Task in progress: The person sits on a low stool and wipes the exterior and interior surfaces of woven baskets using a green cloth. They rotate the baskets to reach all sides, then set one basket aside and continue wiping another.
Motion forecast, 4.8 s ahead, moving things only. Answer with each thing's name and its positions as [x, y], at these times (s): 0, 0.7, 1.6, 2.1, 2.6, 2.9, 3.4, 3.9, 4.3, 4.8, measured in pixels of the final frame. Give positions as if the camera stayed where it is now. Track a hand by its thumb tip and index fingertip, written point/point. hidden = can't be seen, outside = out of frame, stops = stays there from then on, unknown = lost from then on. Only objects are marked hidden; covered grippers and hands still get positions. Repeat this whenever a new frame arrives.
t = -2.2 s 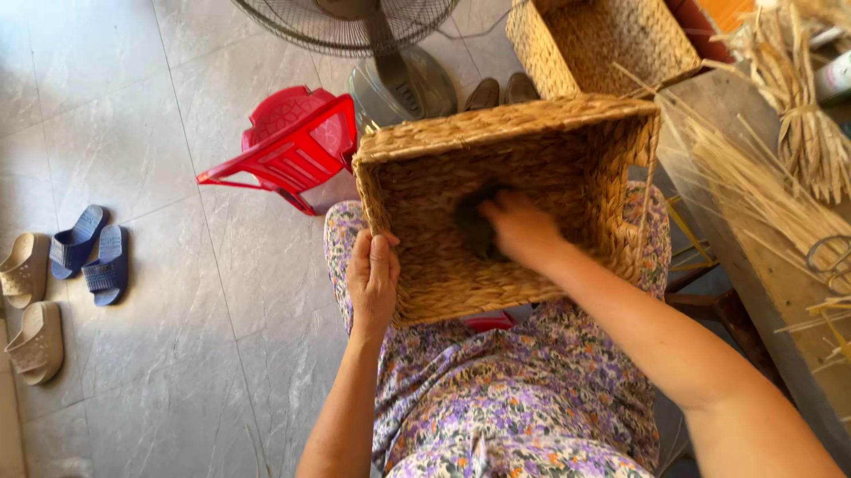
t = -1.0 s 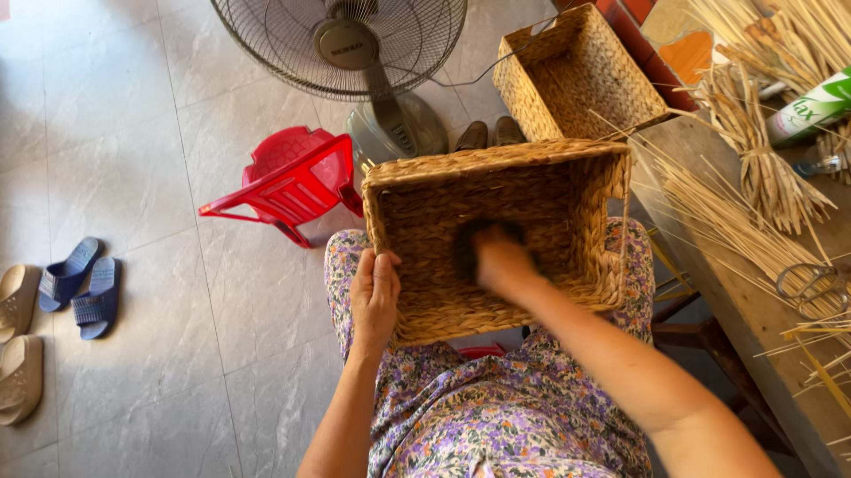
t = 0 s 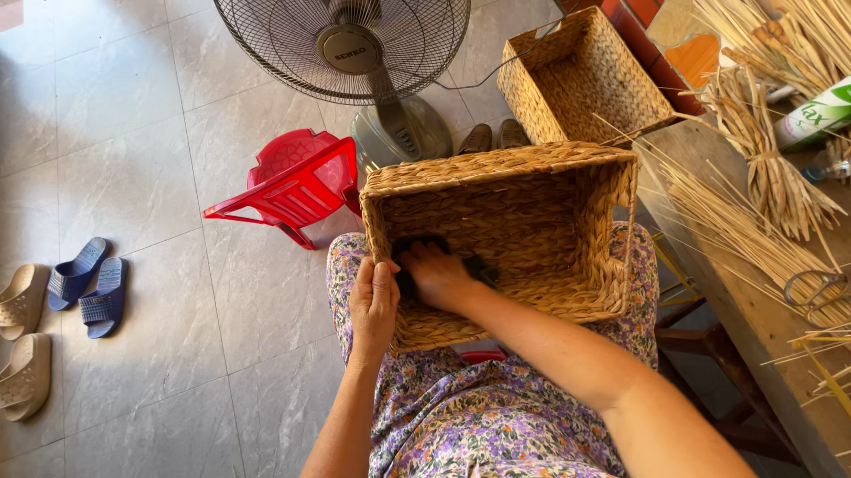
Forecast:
rectangular woven basket: [497, 243] [499, 239] [501, 235] [505, 240] [506, 236] [502, 237] [494, 231] [500, 231] [514, 222] [462, 208]
green cloth: [425, 262] [422, 246] [463, 225] [471, 229] [543, 215] [482, 235] [549, 243] [575, 193] [559, 272] [509, 243]
left hand: [383, 265]/[397, 273] [385, 259]/[398, 266] [384, 256]/[398, 263] [388, 261]/[402, 266] [394, 258]/[407, 263] [393, 259]/[405, 265] [410, 265]/[407, 260] [405, 273]/[407, 262] [400, 239]/[406, 222] [420, 192]/[427, 179]
right hand: [418, 279]/[407, 265] [429, 267]/[418, 239] [455, 248]/[442, 231] [423, 267]/[417, 239] [558, 226]/[556, 191] [450, 262]/[444, 236] [548, 266]/[536, 250] [567, 236]/[570, 223] [554, 283]/[545, 270] [507, 277]/[506, 252]

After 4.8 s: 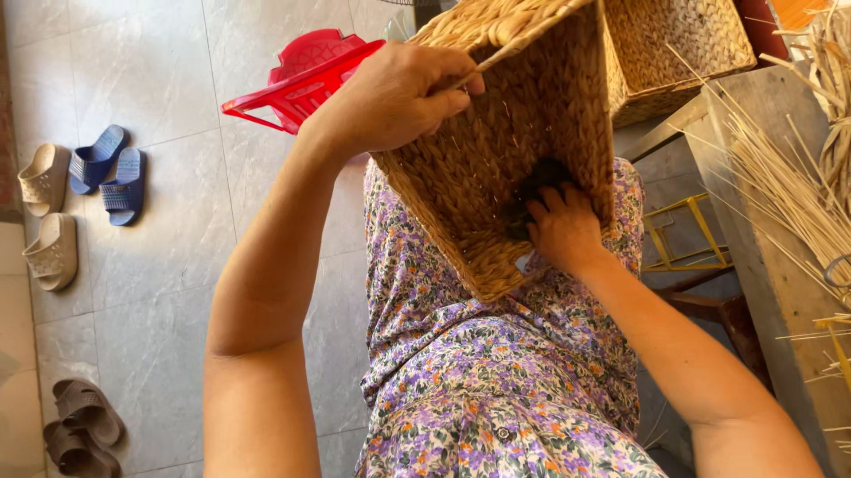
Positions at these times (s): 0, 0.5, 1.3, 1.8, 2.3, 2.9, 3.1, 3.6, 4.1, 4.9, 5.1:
rectangular woven basket: [503, 139] [490, 136] [497, 125] [488, 130] [497, 123] [500, 123] stops
green cloth: [540, 193] [532, 195] [525, 212] [464, 245] [466, 236] [516, 207] [464, 231] [528, 219] [472, 228] [475, 222] [531, 232]
left hand: [467, 103]/[477, 90] [404, 143]/[354, 73] [404, 136]/[366, 58] [411, 151]/[368, 76] [433, 197]/[404, 138] [436, 201]/[410, 143] [436, 201]/[409, 144] [436, 200]/[407, 142] [438, 201]/[409, 145] stops
right hand: [531, 227]/[534, 202] [517, 222]/[524, 213] [517, 228]/[523, 212] [471, 241]/[466, 221] [448, 223]/[449, 218] [506, 219]/[514, 204] [456, 222]/[455, 213] [520, 218]/[529, 203] [475, 240]/[473, 219] [489, 236]/[489, 215] [529, 215]/[535, 201]

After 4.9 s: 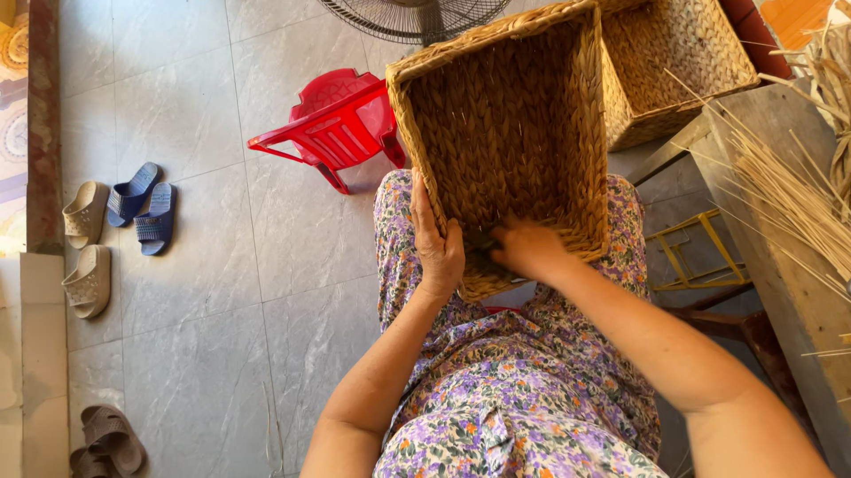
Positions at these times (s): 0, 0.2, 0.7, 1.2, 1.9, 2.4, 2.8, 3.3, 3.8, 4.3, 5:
rectangular woven basket: [505, 149] [507, 153] [502, 152] [505, 158] [509, 154] [513, 152] [516, 154] [512, 151] [514, 156] [516, 155] [517, 164]
green cloth: [484, 244] [539, 253] [488, 248] [493, 257] [514, 238] [539, 238] [502, 252] [530, 243] [483, 261] [498, 255] [532, 247]
right hand: [498, 258]/[497, 237] [537, 236]/[542, 223] [490, 247]/[500, 235] [468, 254]/[466, 243] [501, 238]/[512, 231] [528, 240]/[538, 222] [472, 253]/[476, 242] [527, 230]/[543, 225] [467, 259]/[467, 247] [497, 255]/[503, 238] [535, 249]/[541, 228]

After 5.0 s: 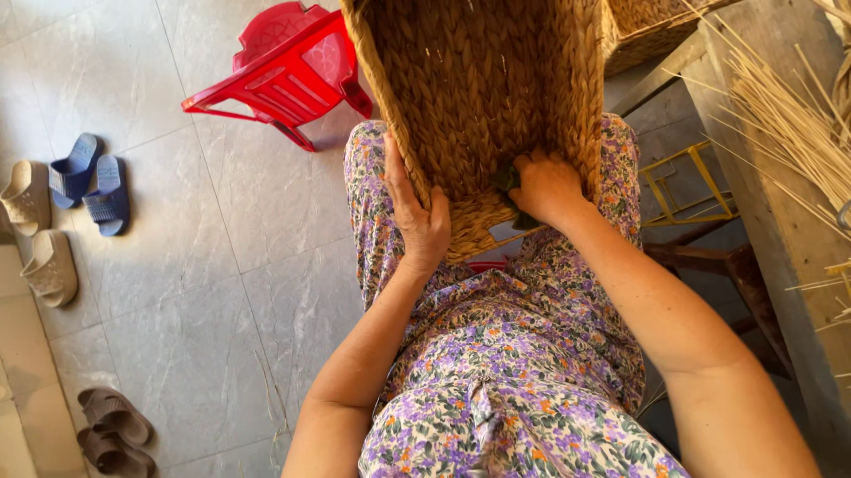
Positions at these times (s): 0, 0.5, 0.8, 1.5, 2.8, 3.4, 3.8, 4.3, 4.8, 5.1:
rectangular woven basket: [485, 100] [511, 100] [505, 140] [518, 160] [506, 153] [514, 157] [510, 151] [514, 154] [509, 158] [511, 160]
green cloth: [513, 190] [489, 210] [499, 192] [494, 207] [478, 221] [419, 239] [553, 183] [421, 236] [540, 185] [427, 232]
left hand: [430, 191]/[389, 141] [394, 152]/[392, 63] [372, 128]/[453, 61] [363, 149]/[319, 70] [368, 176]/[335, 110] [369, 177]/[338, 108] [371, 173]/[337, 108] [371, 175]/[338, 105] [373, 176]/[339, 110] [371, 176]/[336, 113]
right hand: [517, 191]/[522, 167] [500, 217]/[494, 182] [512, 206]/[505, 165] [494, 218]/[498, 196] [492, 232]/[484, 200] [431, 253]/[422, 234] [563, 199]/[553, 185] [424, 246]/[418, 228] [541, 197]/[550, 183] [430, 237]/[440, 229]

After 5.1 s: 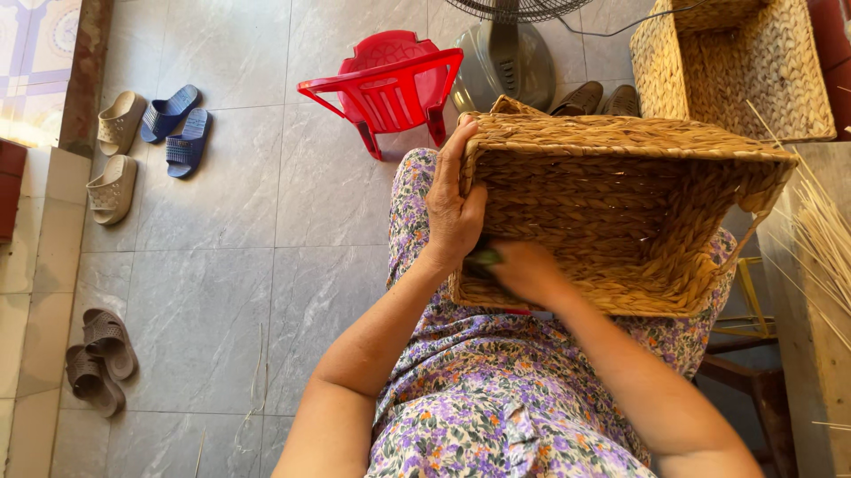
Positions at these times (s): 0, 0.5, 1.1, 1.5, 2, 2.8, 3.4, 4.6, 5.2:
green cloth: [484, 260] [617, 255] [481, 259] [602, 252] [490, 263] [521, 262] [630, 223] [691, 264] [498, 264]
left hand: [472, 190]/[471, 127] [475, 196]/[476, 133] [468, 195]/[467, 130] [472, 192]/[472, 128] [470, 194]/[469, 132] [480, 189]/[477, 127] [485, 185]/[487, 116] [490, 193]/[494, 122] [482, 194]/[483, 129]
right hand: [487, 265]/[496, 262] [628, 262]/[631, 245] [485, 272]/[485, 255] [607, 268]/[614, 252] [496, 272]/[493, 257] [527, 277]/[523, 256] [651, 232]/[642, 213] [654, 293]/[658, 288] [507, 300]/[494, 263]

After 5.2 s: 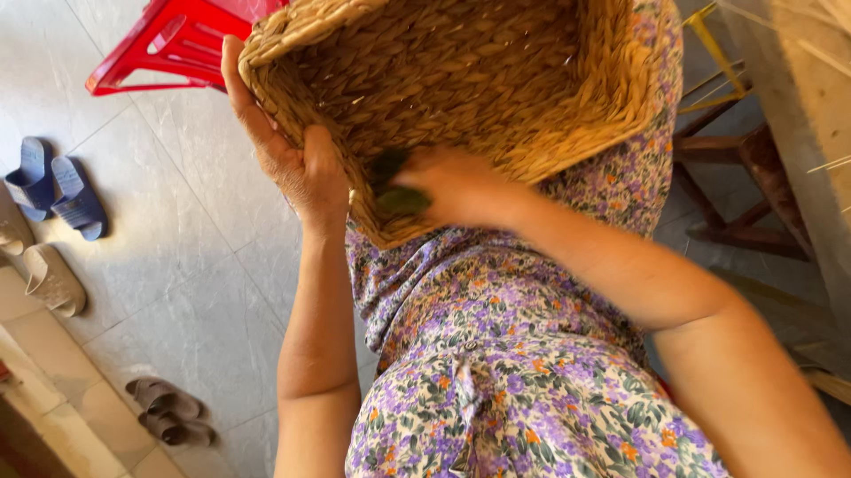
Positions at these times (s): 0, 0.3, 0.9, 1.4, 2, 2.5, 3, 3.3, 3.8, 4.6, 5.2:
rectangular woven basket: [452, 86] [445, 91] [440, 86] [439, 88] [437, 73] [431, 71] [437, 44] [438, 40] [428, 49] [431, 49] [438, 50]
green cloth: [395, 186] [509, 127] [448, 176] [472, 154] [561, 111] [402, 187] outside [237, 17] outside outside outside
left hand: [311, 132]/[233, 61] [312, 131]/[232, 65] [293, 103]/[230, 41] [288, 85]/[255, 38] [294, 92]/[218, 27] [288, 94]/[213, 21] [292, 106]/[220, 30] [289, 101]/[224, 27] [297, 107]/[228, 27] [303, 107]/[226, 25] [301, 117]/[234, 31]
right hand: [425, 217]/[390, 186] [520, 140]/[518, 121] [480, 186]/[449, 172] [473, 175]/[463, 160] [544, 135]/[543, 108] [421, 208]/[391, 187] [390, 3]/outside [251, 7]/outside outside outside outside

